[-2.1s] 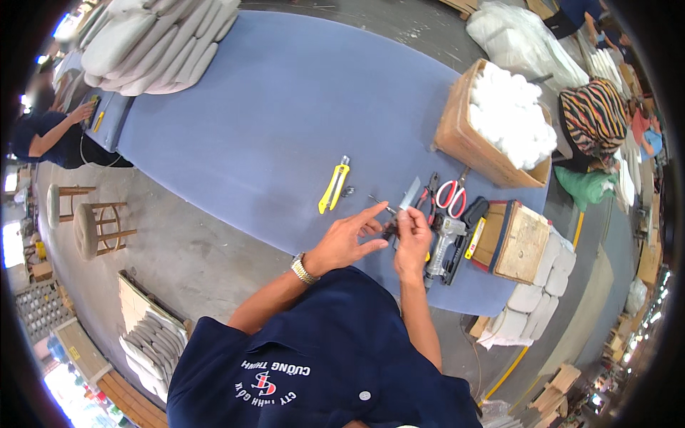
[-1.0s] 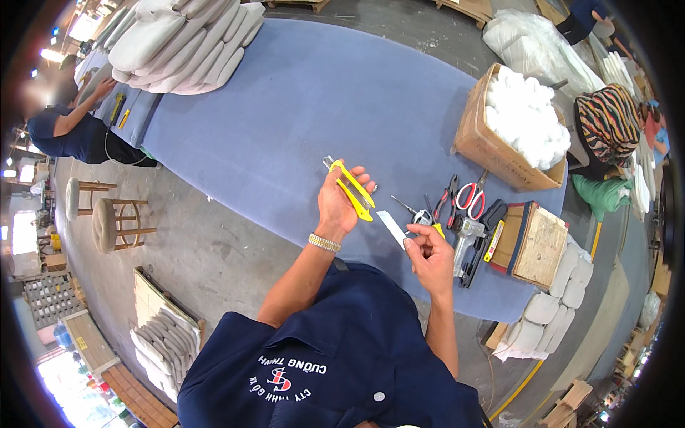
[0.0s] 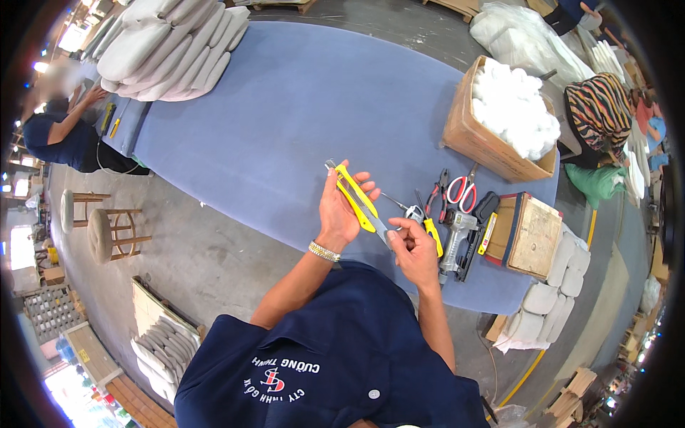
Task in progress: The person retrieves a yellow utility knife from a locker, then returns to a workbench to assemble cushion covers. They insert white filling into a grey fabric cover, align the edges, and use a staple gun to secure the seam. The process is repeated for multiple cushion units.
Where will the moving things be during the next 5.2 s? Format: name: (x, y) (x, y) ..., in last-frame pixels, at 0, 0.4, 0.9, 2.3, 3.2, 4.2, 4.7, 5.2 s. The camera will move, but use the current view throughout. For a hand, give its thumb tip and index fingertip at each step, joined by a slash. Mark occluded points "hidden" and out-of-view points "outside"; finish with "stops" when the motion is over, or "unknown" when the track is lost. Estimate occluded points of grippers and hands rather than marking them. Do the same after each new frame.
yellow utility knife: (353, 198) (367, 206) (326, 207) (293, 167) (295, 174) (314, 169) (431, 162) (419, 167)
small black knife end cap: (360, 186) (360, 186) (360, 186) (326, 189) (337, 202) hidden hidden hidden
left hand: (328, 170)/(350, 163) (336, 176)/(363, 168) (319, 187)/(334, 179) (282, 153)/(303, 148) (284, 161)/(305, 157) (320, 158)/(338, 161) (287, 173)/(294, 166) (234, 221)/(230, 208)
right hand: (390, 234)/(391, 223) (404, 213)/(391, 213) (350, 195)/(347, 199) (331, 192)/(339, 185) (330, 198)/(329, 192) (338, 194)/(334, 187) (446, 178)/(452, 170) (369, 213)/(367, 217)

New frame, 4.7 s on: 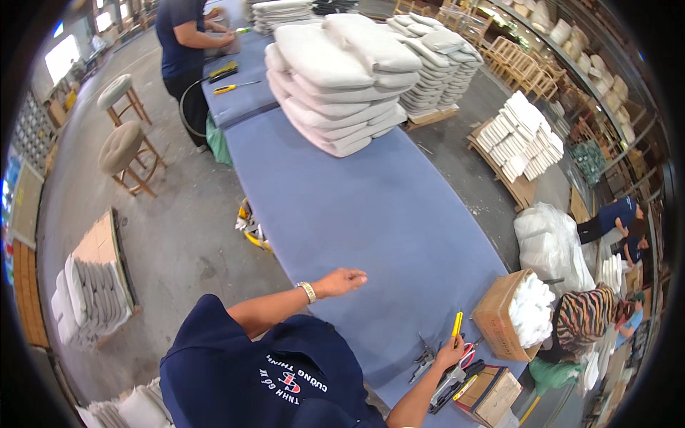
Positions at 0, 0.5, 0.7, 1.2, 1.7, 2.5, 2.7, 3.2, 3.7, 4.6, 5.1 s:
grey fabric cushion: (319, 56) (319, 56) (319, 56) (323, 67) (342, 41) (369, 265) (366, 261) (368, 261) (408, 202) (359, 216) (361, 230)
left hand: (366, 281)/(366, 276) (288, 282)/(290, 268) (280, 195)/(281, 177) (285, 74)/(310, 59) (288, 33)/(309, 15) (330, 255)/(337, 232) (317, 254)/(323, 228) (389, 286)/(399, 260) (372, 157)/(375, 158) (332, 123)/(347, 137) (364, 168)/(372, 159)
right hand: (455, 340)/(462, 336) (391, 340)/(386, 341) (372, 358)/(364, 363) (377, 370)/(371, 376) (357, 354)/(358, 361) (438, 264)/(428, 268) (442, 264)/(424, 266) (433, 284)/(415, 276) (461, 246)/(451, 222) (387, 246)/(388, 246) (383, 288)/(376, 294)

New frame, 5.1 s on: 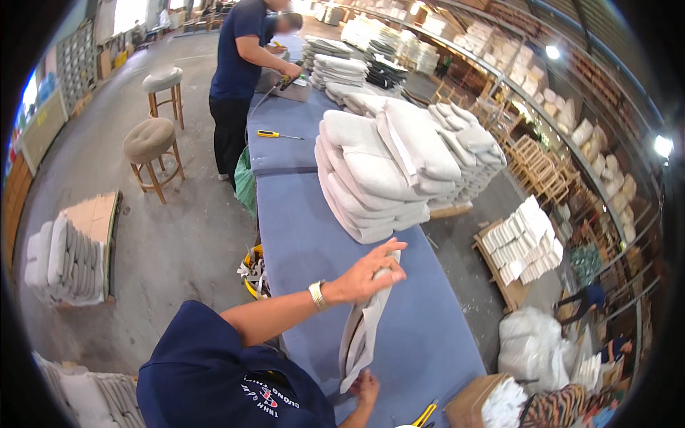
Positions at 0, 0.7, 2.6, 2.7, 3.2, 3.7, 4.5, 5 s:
grey fabric cushion: (367, 319) (424, 130) (363, 145) (364, 151) (374, 153) stops
grey fabric cushion: (375, 104) (375, 104) (375, 104) (375, 104) (375, 104) (394, 115) (361, 59) (321, 51)
left hand: (396, 279)/(403, 269) (306, 110)/(310, 88) (350, 115)/(360, 118) (357, 116)/(365, 124) (408, 113)/(412, 120) (381, 116)/(375, 123) (347, 67)/(354, 72) (324, 65)/(345, 83)
right hand: (369, 369)/(360, 372) (445, 238)/(439, 225) (411, 227)/(408, 237) (414, 238)/(413, 248) (469, 218)/(469, 235) (463, 220)/(461, 231) (435, 183)/(458, 174) (317, 116)/(353, 92)

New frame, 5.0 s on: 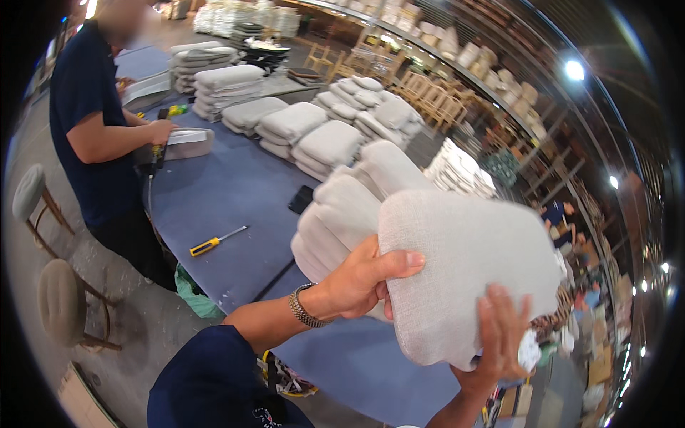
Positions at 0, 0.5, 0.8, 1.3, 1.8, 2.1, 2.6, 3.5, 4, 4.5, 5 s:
grey fabric cushion: (466, 273) outside (461, 416) (455, 389) (465, 376) (484, 375) (492, 380) (445, 376) (461, 369) (459, 368) (446, 371)
left hand: (420, 251)/(432, 251) (477, 410)/(489, 386) (473, 391)/(470, 377) (493, 338)/(480, 351) (483, 324)/(478, 337) (485, 327)/(479, 342) (508, 356)/(500, 355) (474, 329)/(467, 338) (472, 335)/(469, 340) (469, 336)/(468, 329) (464, 329)/(464, 325)
right hand: (442, 344)/(488, 303) outside outside/(484, 424) (471, 381)/(479, 372) (469, 383)/(474, 379) (484, 396)/(483, 393) (495, 367)/(485, 375) (471, 344)/(459, 350) (468, 344)/(466, 350) (462, 337)/(456, 338) (467, 331)/(461, 333)

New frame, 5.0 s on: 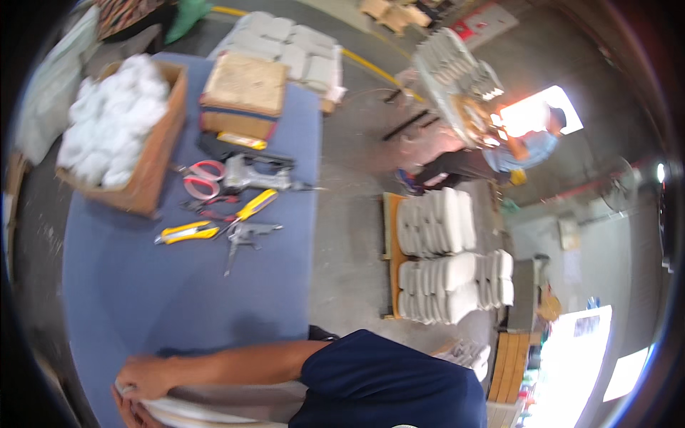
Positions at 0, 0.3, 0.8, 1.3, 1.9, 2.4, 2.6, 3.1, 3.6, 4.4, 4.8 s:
grey fabric cushion: (219, 407) (200, 409) (190, 412) (219, 413) (202, 418) (189, 419) (191, 419) (183, 405) (206, 410) (236, 367) (227, 377)
left hand: (133, 398)/(124, 390) (141, 400)/(135, 394) (140, 384)/(136, 380) (142, 393)/(142, 385) (152, 404)/(152, 395) (119, 412)/(118, 383) (114, 383)/(125, 362) (120, 348)/(140, 359) (113, 355)/(130, 351) (167, 306)/(161, 302) (168, 322)/(153, 307)
right hand: (131, 390)/(136, 387) (134, 380)/(141, 385) (134, 378)/(151, 377) (153, 408)/(162, 401) (162, 409)/(170, 404) (167, 409)/(176, 403) (158, 403)/(167, 396) (130, 359)/(153, 370) (132, 384)/(148, 383) (172, 309)/(186, 325) (184, 362)/(197, 353)

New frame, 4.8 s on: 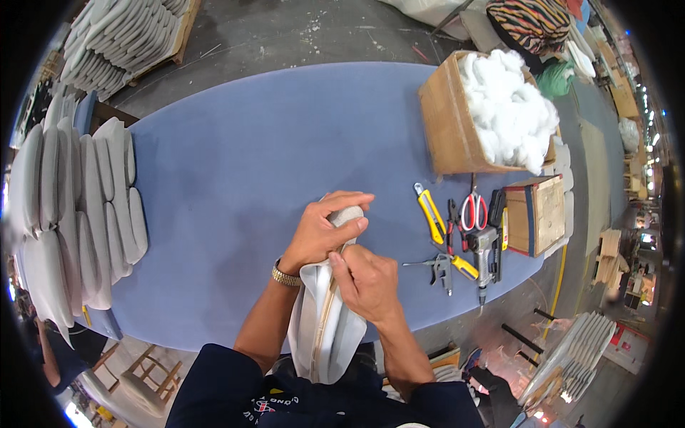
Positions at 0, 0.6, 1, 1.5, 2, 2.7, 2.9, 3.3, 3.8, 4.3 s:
grey fabric cushion: (330, 305) (325, 299) (328, 287) (329, 283) (326, 277) (328, 285) (326, 285) (323, 277) (322, 294) (262, 319)
grey pneumatic staple gun: (485, 255) (483, 247) (497, 269) (400, 258) (399, 266) (397, 248) (396, 252) (403, 249) (382, 240) (364, 281)
left hand: (362, 223)/(370, 200) (340, 223)/(344, 192) (349, 233)/(355, 197) (351, 240)/(361, 198) (351, 242)/(364, 198) (374, 178)/(372, 212) (363, 182)/(370, 214) (363, 181)/(370, 207) (348, 170)/(357, 201) (273, 228)/(250, 198)
right hand: (331, 255)/(346, 267) (473, 259)/(491, 246) (481, 273)/(489, 255) (394, 277)/(392, 223) (392, 285)/(389, 230) (390, 271)/(381, 216) (390, 269)/(379, 219) (390, 266)/(380, 213) (385, 261)/(371, 210) (352, 290)/(358, 263)

